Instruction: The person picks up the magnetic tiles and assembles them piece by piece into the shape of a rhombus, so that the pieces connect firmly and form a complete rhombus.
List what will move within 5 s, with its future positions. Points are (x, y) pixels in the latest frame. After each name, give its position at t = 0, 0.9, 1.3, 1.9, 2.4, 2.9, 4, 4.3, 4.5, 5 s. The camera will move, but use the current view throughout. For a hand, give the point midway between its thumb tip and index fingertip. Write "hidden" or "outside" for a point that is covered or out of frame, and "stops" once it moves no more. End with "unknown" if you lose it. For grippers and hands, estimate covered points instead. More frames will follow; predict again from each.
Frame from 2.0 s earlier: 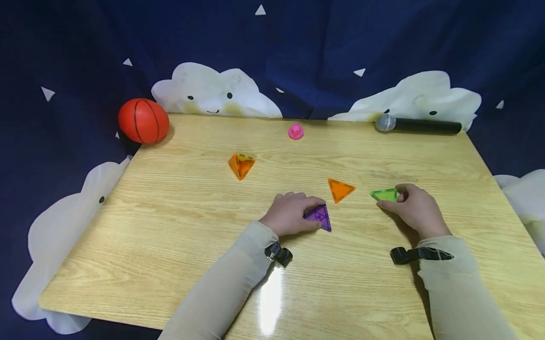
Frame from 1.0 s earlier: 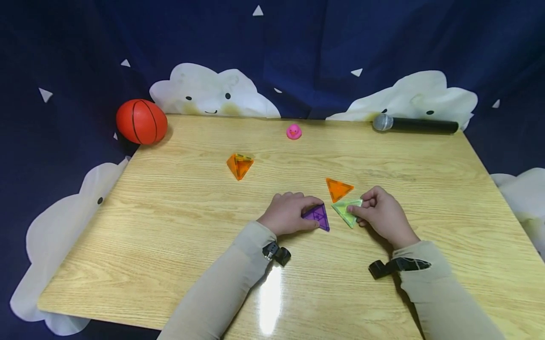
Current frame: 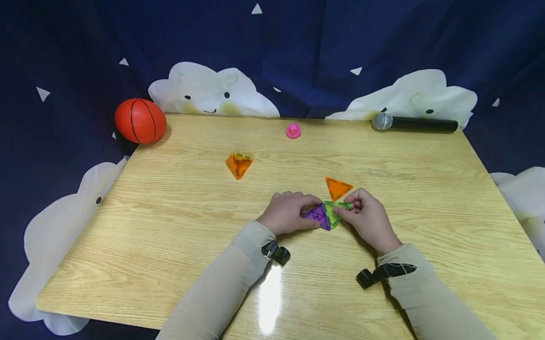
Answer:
purple triangular magnetic tile: (319, 216) (316, 224) (318, 229) (325, 232) (323, 228) (324, 224) (322, 219) stops
green triangular magnetic tile: (334, 212) (324, 208) (323, 209) (324, 211) (323, 209) (322, 207) (317, 203) stops
orange triangular magnetic tile: (337, 188) (337, 188) (337, 188) (337, 188) (337, 187) (338, 188) (347, 199) (345, 204) (343, 206) (339, 207)
right hand: (342, 207) (331, 208) (330, 212) (334, 205) (344, 190) (342, 189) (352, 197) (350, 202) (347, 205) (341, 207)

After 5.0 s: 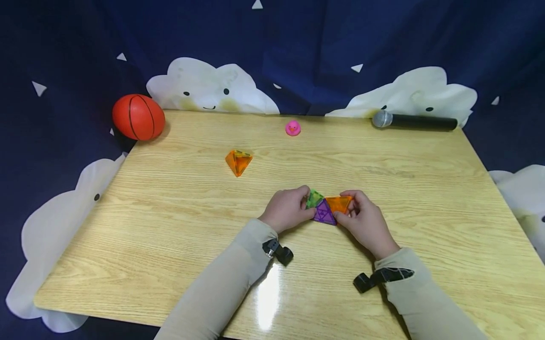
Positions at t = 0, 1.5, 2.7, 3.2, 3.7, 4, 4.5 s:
green triangular magnetic tile: (314, 198) (318, 201) (324, 204) stops
left hand: (313, 207) (320, 207) (316, 198) (289, 174) (246, 154) (235, 152) (243, 155)
right hand: (341, 205) (334, 211) (328, 215) stops

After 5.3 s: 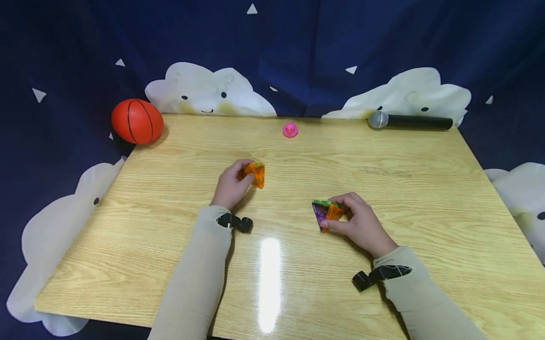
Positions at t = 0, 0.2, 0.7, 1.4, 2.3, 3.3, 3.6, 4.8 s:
purple triangular magnetic tile: (320, 215) (319, 214) (315, 207) (314, 205) (312, 203) (308, 204) stops
orange triangular magnetic tile: (333, 213) (331, 214) (324, 212) (322, 210) (319, 210) stops
orange and yellow magnetic tile pyramid: (255, 174) (260, 177) (273, 184) (282, 191) (291, 200) (295, 204) stops
left hand: (256, 169) (261, 172) (273, 179) (281, 187) (287, 197) (289, 201) stops

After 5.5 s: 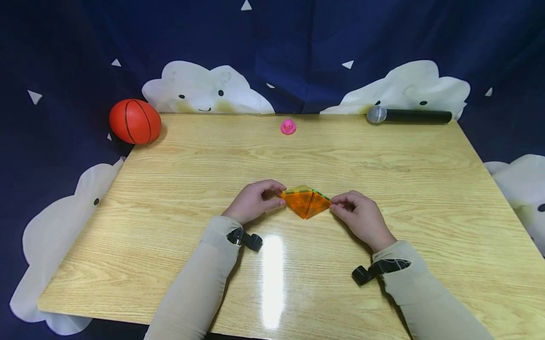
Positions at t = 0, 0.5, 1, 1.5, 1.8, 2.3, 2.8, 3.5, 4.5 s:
orange triangular magnetic tile: (317, 204) (317, 204) (316, 205) (314, 204) (314, 204) (315, 204) (317, 202) (319, 203) (325, 196)
right hand: (333, 205) (333, 204) (331, 200) (330, 201) (330, 201) (332, 199) (332, 200) (333, 199) (338, 188)

